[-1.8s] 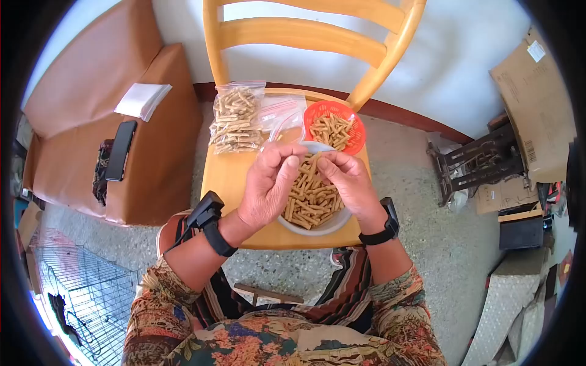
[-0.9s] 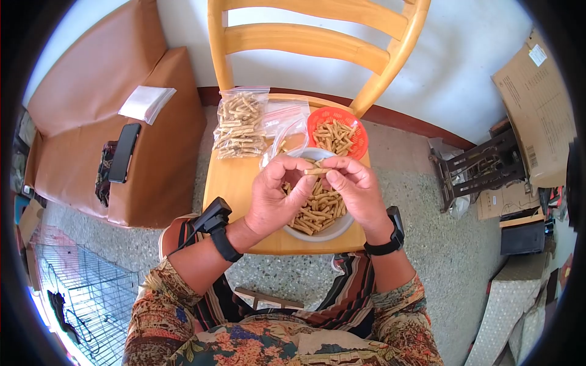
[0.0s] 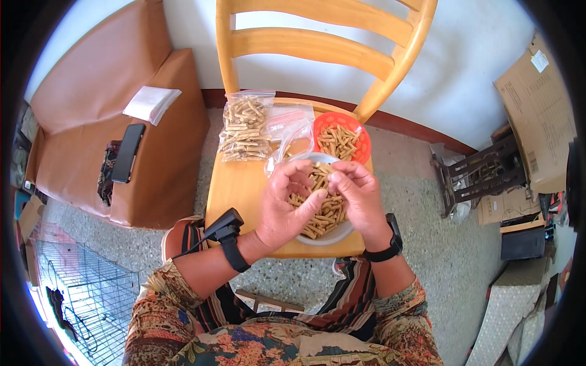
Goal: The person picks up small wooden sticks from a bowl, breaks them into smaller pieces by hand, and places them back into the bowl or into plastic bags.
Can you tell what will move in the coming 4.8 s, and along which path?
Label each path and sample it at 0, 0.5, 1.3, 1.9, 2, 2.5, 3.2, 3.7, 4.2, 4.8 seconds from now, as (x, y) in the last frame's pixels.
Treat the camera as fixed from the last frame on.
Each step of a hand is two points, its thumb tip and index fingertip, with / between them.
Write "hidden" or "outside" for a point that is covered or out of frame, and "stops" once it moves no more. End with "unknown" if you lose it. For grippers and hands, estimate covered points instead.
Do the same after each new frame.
small wooden stick: hidden hidden hidden (333, 165) (329, 170) (321, 174) (327, 177) (329, 175) hidden hidden
left hand: (320, 192)/(315, 178) (340, 237)/(338, 233) unknown
right hand: (336, 176)/(332, 166) (324, 154)/(323, 144) (293, 192)/(287, 182) (343, 164)/(336, 159) (339, 170)/(332, 164) (329, 176)/(325, 169) (337, 177)/(329, 172) (342, 174)/(331, 164) (372, 148)/(374, 141) (322, 183)/(323, 180)

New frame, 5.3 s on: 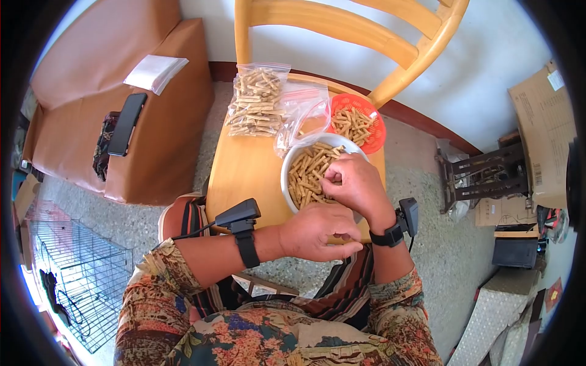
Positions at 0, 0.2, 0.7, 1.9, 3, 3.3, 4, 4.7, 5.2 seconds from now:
small wooden stick: hidden (326, 162) (339, 161) (344, 161) hidden hidden hidden hidden hidden
left hand: (355, 247)/(353, 242) (355, 227)/(357, 219) (331, 166)/(336, 155) (339, 173)/(347, 156) (301, 126)/(297, 119) (298, 119)/(293, 113) (311, 134)/(312, 125) (341, 173)/(345, 159) (339, 179)/(346, 153)
right hand: (323, 183)/(335, 179) (332, 168)/(334, 169) (350, 167)/(352, 157) (360, 153)/(352, 157) (327, 134)/(328, 128) (347, 141)/(347, 135) (331, 170)/(331, 163) (348, 170)/(339, 164) (359, 163)/(365, 137)

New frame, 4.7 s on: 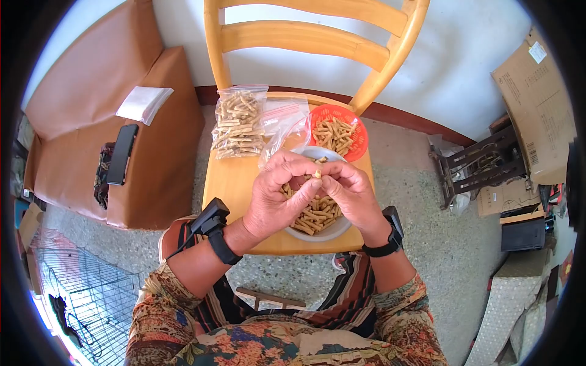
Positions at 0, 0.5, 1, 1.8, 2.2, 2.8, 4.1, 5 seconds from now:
small wooden stick: (317, 175) (324, 173) (317, 182) (321, 178) (317, 177) (305, 140) hidden hidden
small wooden stick: hidden hidden hidden hidden hidden hidden (327, 160) (317, 180)
left hand: (316, 184)/(318, 170) (316, 190)/(319, 164) (315, 187)/(316, 167) (318, 187)/(319, 169) (315, 186)/(317, 176) (322, 206)/(333, 211) (320, 194)/(325, 187) (321, 188)/(321, 175)
right hand: (323, 180)/(314, 175) (332, 173)/(336, 146) (320, 188)/(320, 177) (326, 185)/(327, 175) (318, 187)/(316, 180) (318, 145)/(317, 133) (337, 160)/(336, 159) (322, 174)/(311, 170)

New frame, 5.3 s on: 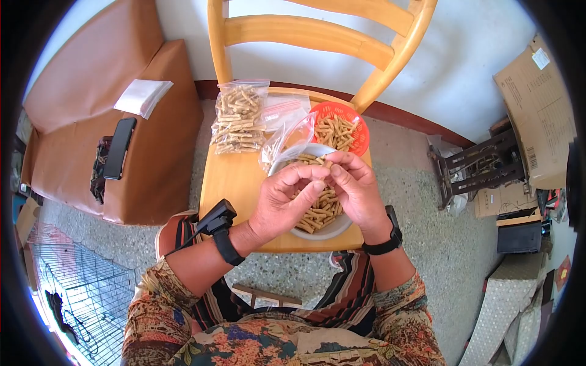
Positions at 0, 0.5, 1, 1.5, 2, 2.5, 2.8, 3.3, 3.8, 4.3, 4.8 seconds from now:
small wooden stick: (328, 167) (322, 178) (321, 179) (328, 164) hidden hidden hidden hidden hidden hidden hidden
left hand: (320, 189)/(326, 168) (322, 187)/(325, 173) (318, 184)/(320, 174) (303, 169)/(305, 154) (282, 143)/(277, 124) (268, 132)/(263, 114) (265, 131)/(261, 114) (270, 137)/(265, 118) (289, 158)/(292, 142) (324, 197)/(330, 186) (320, 184)/(323, 165)
right hand: (335, 168)/(330, 157) (331, 176)/(331, 163) (339, 173)/(336, 166) (334, 173)/(337, 166) (316, 150)/(309, 140) (312, 151)/(306, 143) (322, 148)/(322, 139) (311, 171)/(306, 162) (315, 178)/(311, 174) (321, 173)/(323, 171) (333, 180)/(328, 175)

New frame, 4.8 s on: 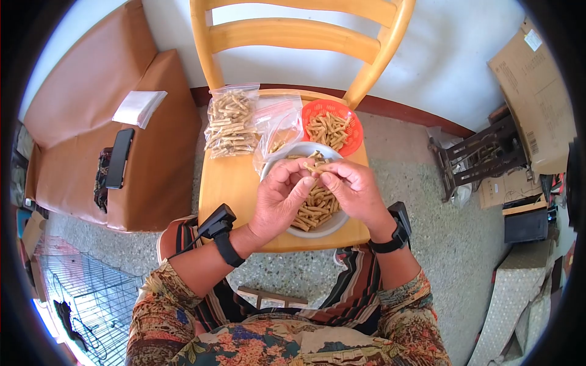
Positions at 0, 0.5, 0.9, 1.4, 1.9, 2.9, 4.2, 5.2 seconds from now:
small wooden stick: (313, 169) (309, 174) (314, 178) (318, 183) (318, 174) hidden hidden hidden
left hand: (309, 181)/(311, 162) (307, 181)/(314, 168) (310, 183)/(314, 170) (315, 191)/(318, 178) (318, 192)/(306, 178) (270, 154)/(261, 138) (258, 137)/(252, 121) (281, 163)/(279, 147)
right hand: (322, 177)/(318, 172) (319, 181)/(315, 171) (318, 180)/(318, 172) (315, 183)/(313, 176) (323, 182)/(325, 169) (326, 167)/(329, 157) (290, 160)/(284, 149) (304, 175)/(319, 173)

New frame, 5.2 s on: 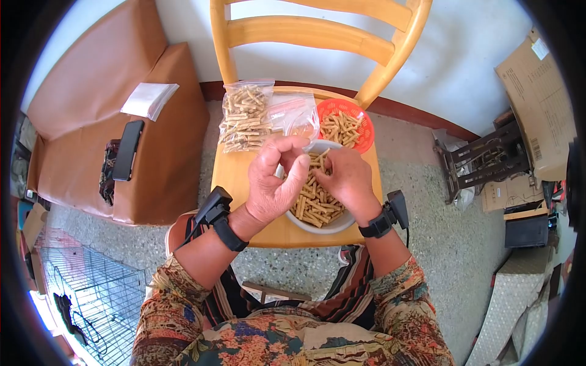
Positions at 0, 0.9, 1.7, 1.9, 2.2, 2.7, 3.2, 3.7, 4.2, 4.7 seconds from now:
small wooden stick: hidden (327, 168) (323, 169) (326, 173) (335, 168) (323, 176) (314, 125) hidden hidden hidden
left hand: (300, 159)/(300, 143) (328, 179)/(327, 157) (326, 177)/(328, 160) (327, 181)/(331, 167) (327, 179)/(327, 165) (328, 182)/(329, 170) (298, 140)/(288, 124) (268, 126)/(264, 110) (261, 128)/(254, 111) (303, 162)/(306, 152)
right hand: (318, 172)/(333, 170) (335, 176)/(339, 169) (331, 179)/(333, 173) (329, 177)/(332, 173) (341, 174)/(346, 163) (334, 180)/(335, 172) (322, 130)/(326, 119) (313, 156)/(304, 147) (328, 169)/(322, 165) (334, 178)/(329, 172)

